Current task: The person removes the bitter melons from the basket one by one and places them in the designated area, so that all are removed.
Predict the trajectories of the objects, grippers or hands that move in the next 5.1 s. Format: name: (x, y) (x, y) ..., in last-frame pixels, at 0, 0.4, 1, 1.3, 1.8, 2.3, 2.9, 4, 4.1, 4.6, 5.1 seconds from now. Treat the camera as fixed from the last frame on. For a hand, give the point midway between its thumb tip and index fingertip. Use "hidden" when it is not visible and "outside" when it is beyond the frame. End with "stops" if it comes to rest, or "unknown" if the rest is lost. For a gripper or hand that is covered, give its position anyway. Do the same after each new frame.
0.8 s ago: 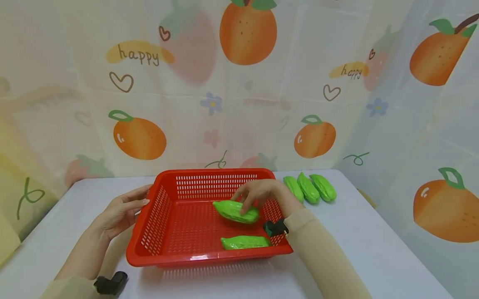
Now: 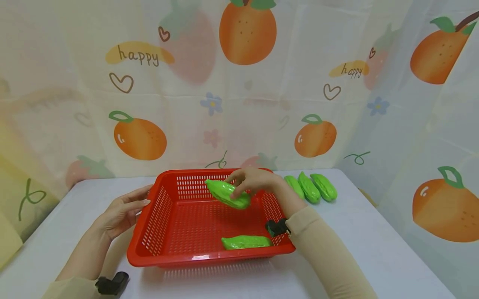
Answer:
green bitter melon: (229, 194) (231, 187) (245, 180) (255, 179) (277, 178) (296, 180) (310, 185) (326, 209) (326, 211) (329, 219) (331, 222)
right hand: (223, 190) (226, 183) (240, 175) (249, 174) (272, 174) (291, 175) (306, 178) (319, 200) (319, 203) (320, 209) (322, 213)

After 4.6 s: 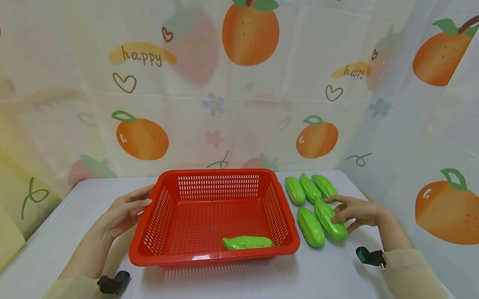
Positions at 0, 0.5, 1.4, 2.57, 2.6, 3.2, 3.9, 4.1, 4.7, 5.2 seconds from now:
right hand: (322, 210) (323, 214) (324, 214) (326, 211) (326, 210) (326, 198) (313, 185) (308, 185) (292, 186) (276, 191)

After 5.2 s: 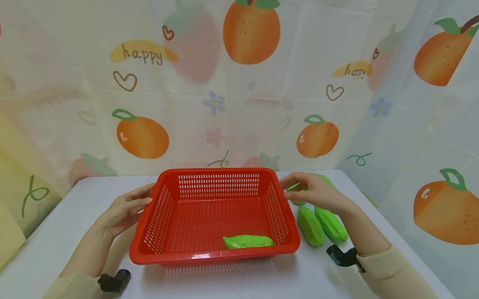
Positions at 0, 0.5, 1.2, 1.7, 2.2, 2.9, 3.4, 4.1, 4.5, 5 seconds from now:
green bitter melon: (249, 242) (249, 242) (249, 242) (249, 242) (249, 242) (249, 242) (247, 241) (245, 239) (243, 232) (242, 223)
right hand: (277, 191) (260, 199) (241, 212) (234, 220) (233, 226) (235, 237) (238, 241) (236, 238) (233, 229) (232, 217)

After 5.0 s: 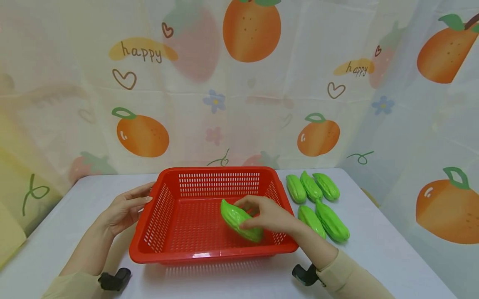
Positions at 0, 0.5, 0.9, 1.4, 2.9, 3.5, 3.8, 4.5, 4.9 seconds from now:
green bitter melon: (242, 222) (243, 210) (246, 206) (257, 198) (304, 192) (320, 189) (327, 191) (341, 195) (348, 201)
right hand: (232, 216) (234, 203) (238, 198) (249, 189) (298, 183) (314, 180) (321, 180) (335, 185) (340, 191)

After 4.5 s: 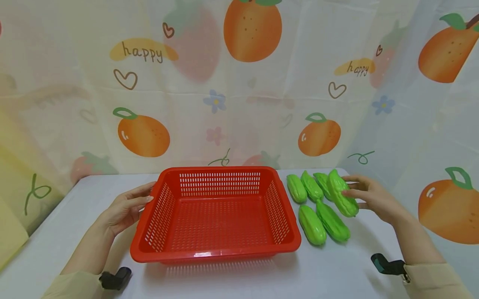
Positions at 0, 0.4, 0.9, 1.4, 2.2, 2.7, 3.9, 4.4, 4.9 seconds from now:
green bitter melon: (342, 194) (349, 201) (352, 210) (355, 216) (354, 223) (354, 222) hidden (351, 223) (351, 223)
right hand: (336, 184) (341, 190) (344, 201) (347, 206) (345, 211) (345, 212) unknown

